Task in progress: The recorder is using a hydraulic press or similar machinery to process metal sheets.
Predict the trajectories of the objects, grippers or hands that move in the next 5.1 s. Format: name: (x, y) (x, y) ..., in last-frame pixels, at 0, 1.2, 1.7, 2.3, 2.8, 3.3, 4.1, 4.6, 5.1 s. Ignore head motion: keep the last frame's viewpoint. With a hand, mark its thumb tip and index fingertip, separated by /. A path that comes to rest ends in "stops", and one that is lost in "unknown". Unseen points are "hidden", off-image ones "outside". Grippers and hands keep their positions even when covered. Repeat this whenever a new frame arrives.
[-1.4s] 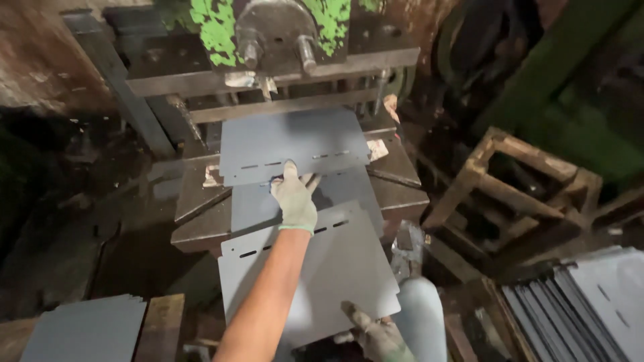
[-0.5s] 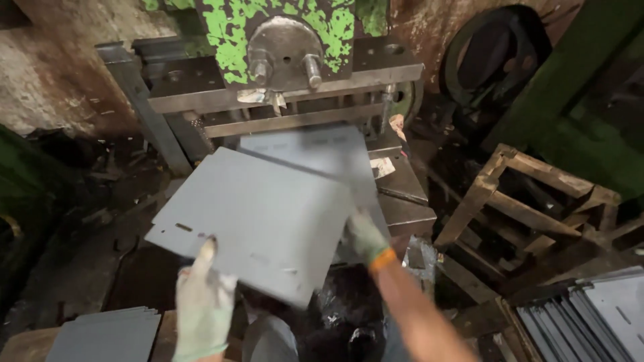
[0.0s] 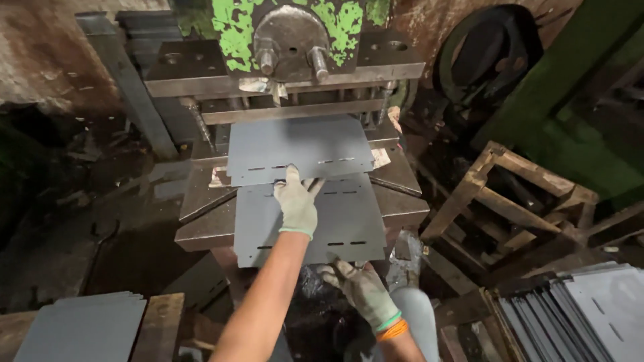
gray metal sheet: (299, 148) (306, 147) (319, 218) (329, 213) (324, 220) stops
gray metal sheet: (82, 333) (82, 333) outside outside outside outside outside outside hidden
left hand: (290, 166)/(293, 170) (267, 206)/(277, 205) outside outside outside outside outside outside unknown
right hand: (345, 264)/(339, 250) (346, 173)/(334, 183) (345, 248)/(342, 233) (355, 250)/(341, 268) (197, 332)/(194, 332) (163, 320)/(164, 312) (174, 302)/(172, 304) (226, 318)/(220, 317) (328, 332)/(323, 331)

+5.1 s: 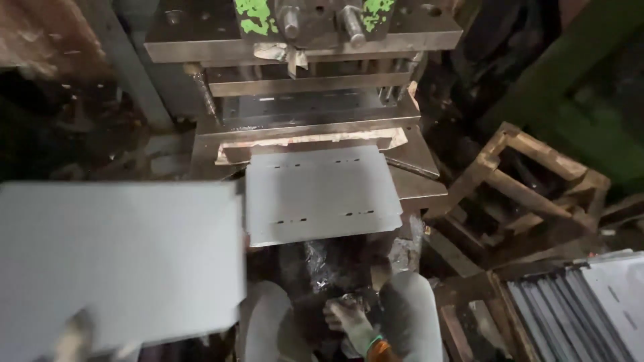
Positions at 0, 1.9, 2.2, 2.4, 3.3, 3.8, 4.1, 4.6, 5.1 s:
gray metal sheet: hidden hidden hidden (377, 111) (342, 197) (354, 233) (353, 238) (350, 248) (339, 243)
gray metal sheet: hidden hidden hidden (201, 214) (63, 346) (289, 137) (328, 110) (329, 112) (329, 119)
right hand: (334, 304)/(329, 303) (488, 152)/(497, 145) (451, 134)/(458, 128) (394, 156)/(399, 144) (379, 232)/(374, 219) (386, 263)/(377, 254) (390, 271)/(385, 263) (390, 282)/(383, 272) (396, 272)/(386, 254)

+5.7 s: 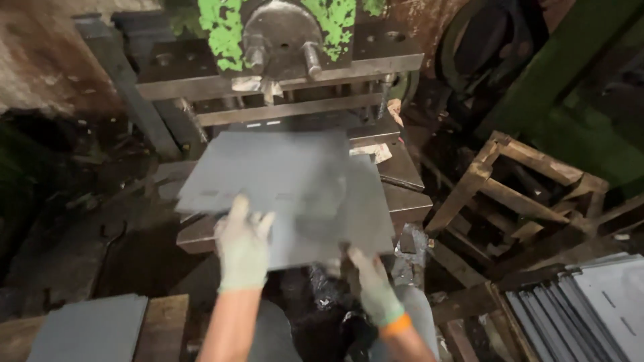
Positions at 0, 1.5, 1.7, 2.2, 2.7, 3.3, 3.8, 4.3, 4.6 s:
gray metal sheet: (267, 173) (306, 145) (359, 191) (313, 220) (313, 220) (313, 220) hidden hidden hidden
gray metal sheet: (337, 216) (256, 249) (260, 200) (300, 150) (301, 154) (305, 151) (304, 227) (310, 238) (310, 238)
gray metal sheet: (89, 332) (89, 332) (89, 332) (89, 332) (89, 332) outside outside (255, 227) (311, 170)
left hand: (245, 197)/(248, 201) (197, 258)/(212, 268) (232, 232)/(237, 234) (285, 168)/(285, 174) (288, 167)/(290, 170) (137, 344)/(105, 361) outside (238, 244)/(255, 251) (293, 178)/(296, 182)
right hand: (354, 248)/(344, 238) (342, 167)/(325, 169) (359, 229)/(341, 214) (350, 261)/(339, 255) (345, 254)/(331, 267) (333, 179)/(326, 178) (339, 264)/(346, 245) (349, 261)/(338, 267) (350, 258)/(336, 269)

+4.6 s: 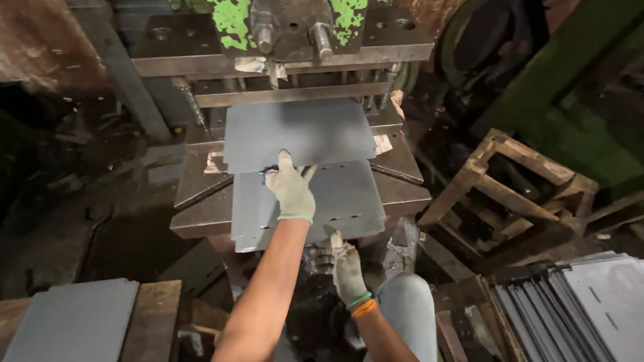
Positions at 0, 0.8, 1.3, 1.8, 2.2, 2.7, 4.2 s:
gray metal sheet: (298, 134) (283, 154) (296, 142) (297, 164) (317, 185) (317, 212) (329, 262)
gray metal sheet: (72, 325) (72, 325) outside outside (44, 361) outside (307, 148)
left hand: (283, 151)/(285, 156) (266, 176)/(275, 173) (141, 341)/(93, 343) (83, 338)/(35, 353) (130, 337)/(74, 344) (84, 348)/(81, 342) (288, 155)/(292, 161)
right hand: (337, 233)/(323, 244) (347, 156)/(325, 156) (339, 155)/(330, 149) (344, 187)/(336, 181) (364, 217)/(358, 219) (361, 244)/(355, 234) (372, 299)/(363, 287)

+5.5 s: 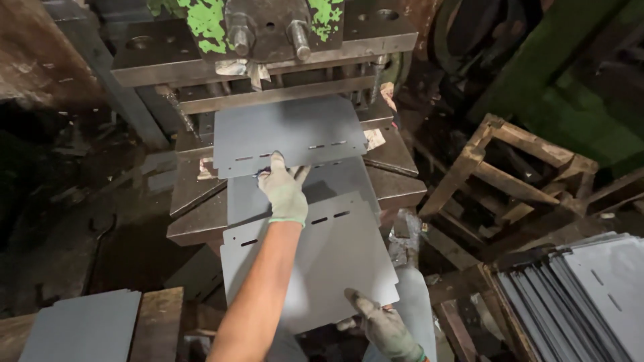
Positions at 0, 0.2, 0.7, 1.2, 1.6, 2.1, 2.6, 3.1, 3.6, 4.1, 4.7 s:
gray metal sheet: (289, 135) (288, 131) (288, 140) (333, 152) (304, 201) (304, 201) (304, 201) (304, 201) hidden hidden hidden
gray metal sheet: (310, 263) (312, 264) (315, 258) (247, 179) (288, 129) (288, 129) (302, 139) (305, 145) (308, 208) (316, 206) (316, 206)
gray metal sheet: (80, 330) (80, 330) (80, 330) (80, 330) (80, 330) (80, 330) (80, 330) outside outside (176, 248) (282, 147)
left hand: (275, 155)/(276, 159) (275, 155)/(275, 160) (286, 204)/(285, 209) (222, 216)/(222, 211) (282, 149)/(284, 155) (283, 150)/(283, 158) (260, 184)/(270, 188) (143, 350)/(88, 357) outside (140, 282)/(158, 297) (272, 160)/(280, 164)
right hand: (359, 300)/(350, 288) (364, 304)/(352, 296) (382, 257)/(367, 251) (341, 197)/(333, 195) (344, 241)/(334, 236) (343, 232)/(324, 239) (335, 166)/(318, 164) (317, 183)/(309, 170) (336, 244)/(336, 226) (333, 242)/(319, 256) (341, 240)/(329, 238)

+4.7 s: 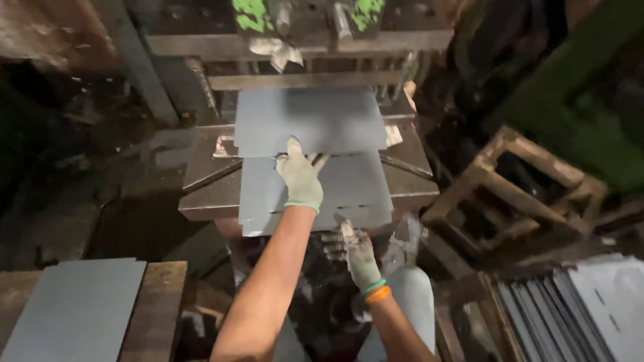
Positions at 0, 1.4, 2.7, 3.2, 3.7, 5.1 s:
gray metal sheet: (308, 121) (284, 143) (303, 210) (309, 219) (310, 219) (328, 251)
gray metal sheet: (75, 312) (39, 359) (13, 360) (23, 353) (38, 354) (318, 132)
left hand: (291, 137)/(297, 143) (160, 323)/(102, 318) (127, 311)/(72, 316) (89, 351)/(69, 355) (160, 332)/(103, 334) (293, 145)/(295, 153)
right hand: (347, 226)/(335, 224) (341, 158)/(333, 151) (364, 233)/(356, 228) (365, 238)/(362, 228) (366, 245)/(360, 236) (367, 281)/(359, 268)

